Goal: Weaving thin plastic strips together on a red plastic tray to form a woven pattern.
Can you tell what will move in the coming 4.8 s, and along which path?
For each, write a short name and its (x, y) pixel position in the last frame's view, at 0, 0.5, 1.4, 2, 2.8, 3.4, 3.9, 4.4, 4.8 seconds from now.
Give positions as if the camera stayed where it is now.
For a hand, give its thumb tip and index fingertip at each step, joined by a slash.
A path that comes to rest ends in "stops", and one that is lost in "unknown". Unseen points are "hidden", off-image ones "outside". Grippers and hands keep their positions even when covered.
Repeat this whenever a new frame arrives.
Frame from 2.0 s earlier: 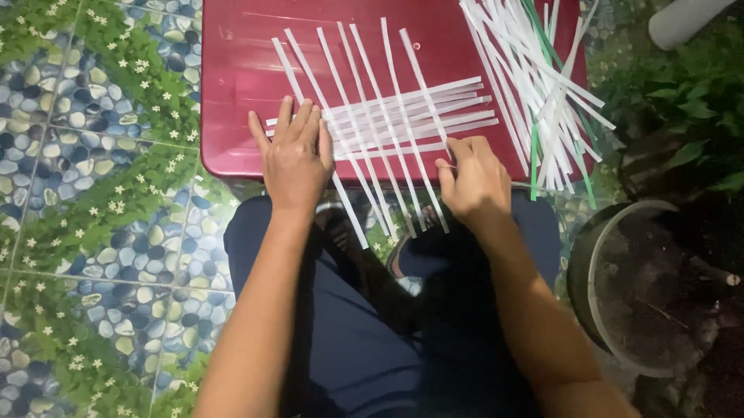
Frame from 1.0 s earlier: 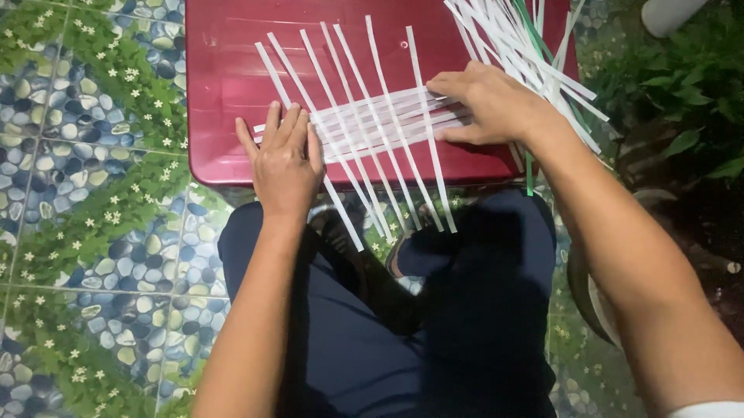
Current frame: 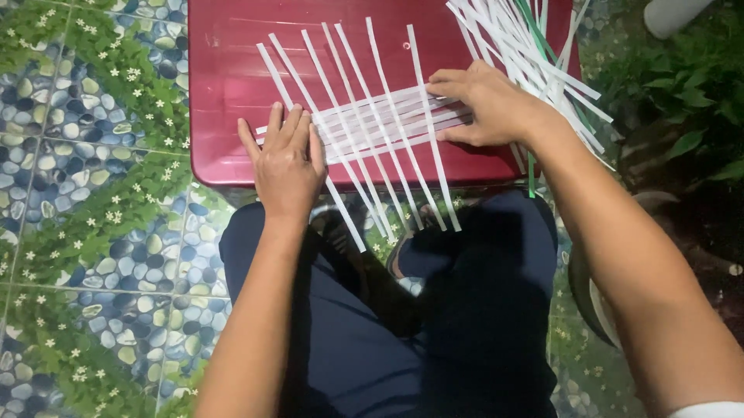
white plastic strip: hidden hidden hidden hidden hidden (575, 180) (514, 208) (514, 214) (518, 202)
left hand: (311, 129)/(311, 115) (341, 106)/(315, 63) (420, 111)/(395, 63) (421, 111)/(397, 63) (420, 110)/(415, 76) stops
right hand: (442, 139)/(426, 89) (432, 142)/(419, 81) (432, 147)/(417, 80) (429, 145)/(415, 79) (481, 36)/(458, 12) (466, 132)/(463, 111) (434, 176)/(438, 164) (430, 183)/(435, 163) (457, 160)/(461, 144)

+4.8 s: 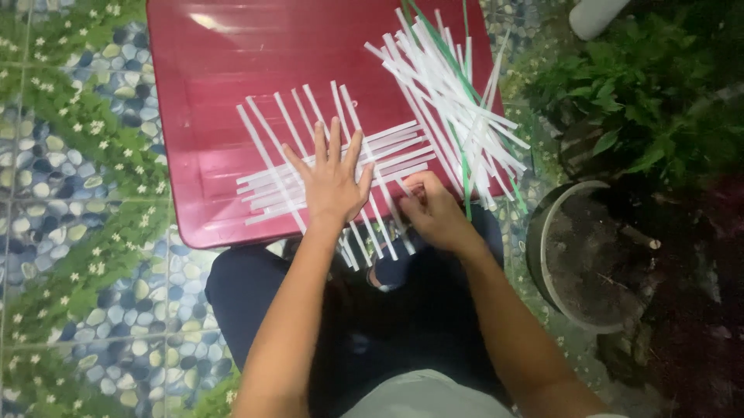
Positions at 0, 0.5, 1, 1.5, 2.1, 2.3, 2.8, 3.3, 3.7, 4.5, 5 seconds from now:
white plastic strip: (453, 232) (453, 243) (442, 234) (440, 154) (433, 157) (439, 148) (449, 124) (431, 112) (425, 114) (430, 106) (430, 108)
left hand: (371, 166)/(360, 132) (375, 168)/(364, 130) (395, 182)/(368, 128) (389, 186)/(367, 136) stops
right hand: (402, 203)/(405, 188) (390, 205)/(390, 198) (387, 203)/(388, 192) (381, 212)/(370, 131) (384, 209)/(360, 121) (380, 156)/(364, 121) (382, 103)/(376, 101) (368, 106)/(361, 105) (369, 114)/(363, 109) (367, 117)/(359, 114) (370, 121)/(368, 108)

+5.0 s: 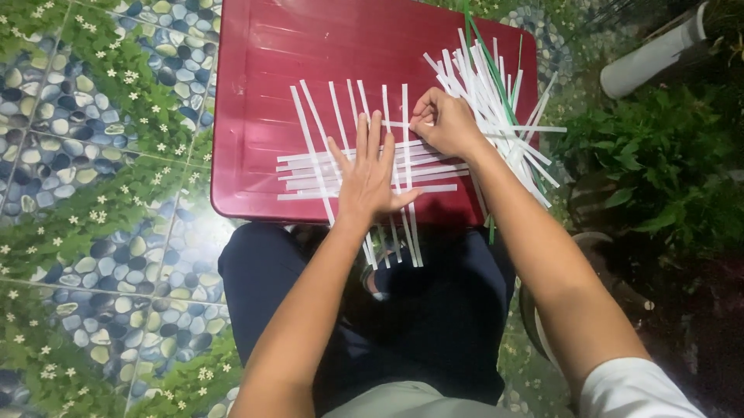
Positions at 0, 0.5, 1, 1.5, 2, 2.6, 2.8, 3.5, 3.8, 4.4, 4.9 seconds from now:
white plastic strip: (478, 128) (466, 132) (458, 136) (458, 132) (452, 134) (442, 130) (441, 130) (440, 126) (437, 123) (434, 118) (428, 116)
left hand: (418, 190)/(390, 134) (414, 173)/(372, 129) (395, 166)/(372, 136) (389, 162)/(371, 141) (387, 162)/(373, 152) (382, 165)/(371, 152) (384, 163)/(372, 154) (381, 164)/(371, 155) (380, 164)/(373, 159) (350, 154)/(346, 149) (325, 159)/(319, 131)
right hand: (416, 128)/(417, 115) (415, 133)/(411, 117) (412, 131)/(409, 114) (413, 129)/(408, 122) (407, 131)/(400, 126) (404, 130)/(399, 117) (395, 123)/(390, 116) (379, 133)/(379, 129) (375, 131)/(373, 126) stops

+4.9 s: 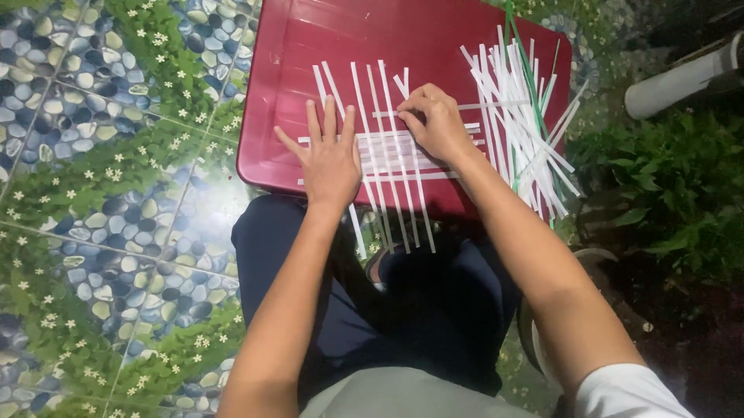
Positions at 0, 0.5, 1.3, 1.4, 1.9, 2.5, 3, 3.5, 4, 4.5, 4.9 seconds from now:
white plastic strip: (459, 107) (456, 107) (450, 114) (447, 115) (439, 115) (439, 115) (439, 115) (440, 116) (440, 116) (444, 119) (447, 122)
white plastic strip: (445, 157) (445, 157) (445, 157) (445, 157) (438, 152) (436, 151) (429, 155) stops
left hand: (353, 138)/(351, 109) (353, 139)/(353, 108) (352, 140)/(353, 108) (352, 139)/(353, 108) (352, 140)/(353, 107) (352, 138)/(354, 106) (352, 138)/(354, 106) (352, 139)/(353, 107) (354, 136)/(340, 99) stops
right hand: (402, 116)/(400, 112) (402, 115)/(402, 111) (394, 116)/(391, 108) (381, 119)/(377, 106) (444, 151)/(438, 129) (430, 165)/(435, 140) (426, 165)/(433, 139) (376, 127)/(371, 115) (373, 118)/(372, 115) (380, 115)/(380, 117) (384, 106)/(384, 114)

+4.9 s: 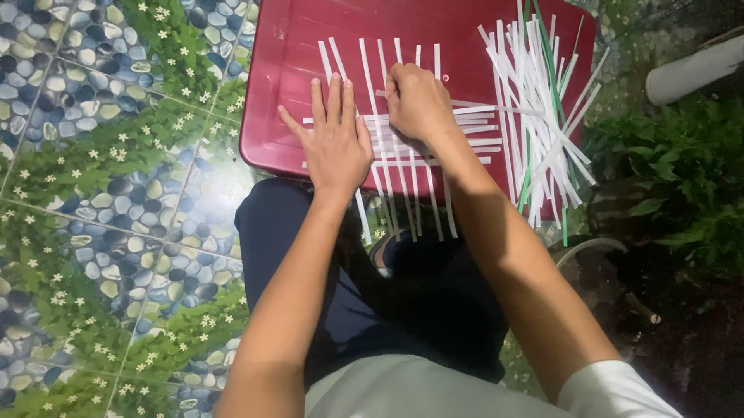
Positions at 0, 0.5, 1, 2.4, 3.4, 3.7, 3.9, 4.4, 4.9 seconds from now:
white plastic strip: (460, 103) (460, 108) (454, 116) (442, 104) (433, 99) (429, 98) (428, 99) (422, 97) (420, 98)
left hand: (363, 118)/(348, 78) (363, 118)/(348, 78) (361, 119)/(349, 78) (366, 115)/(341, 72) (357, 110)/(311, 79) stops
right hand: (395, 86)/(394, 94) (401, 85)/(389, 91) (389, 87)/(394, 84) (379, 100)/(375, 43) (380, 105)/(374, 90) (379, 102)/(372, 81) (375, 102)/(371, 81) (379, 99)/(371, 86) (347, 98)/(340, 59)

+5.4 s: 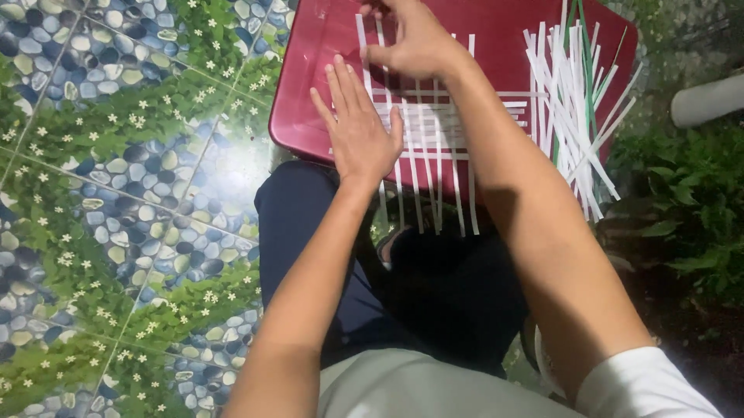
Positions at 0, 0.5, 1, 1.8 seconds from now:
left hand: (395, 106)/(348, 65) (392, 108)/(348, 63) (396, 104)/(364, 59) (396, 105)/(353, 62)
right hand: (364, 57)/(360, 13) (380, 87)/outside (386, 88)/(368, 2) (381, 98)/(391, 6)

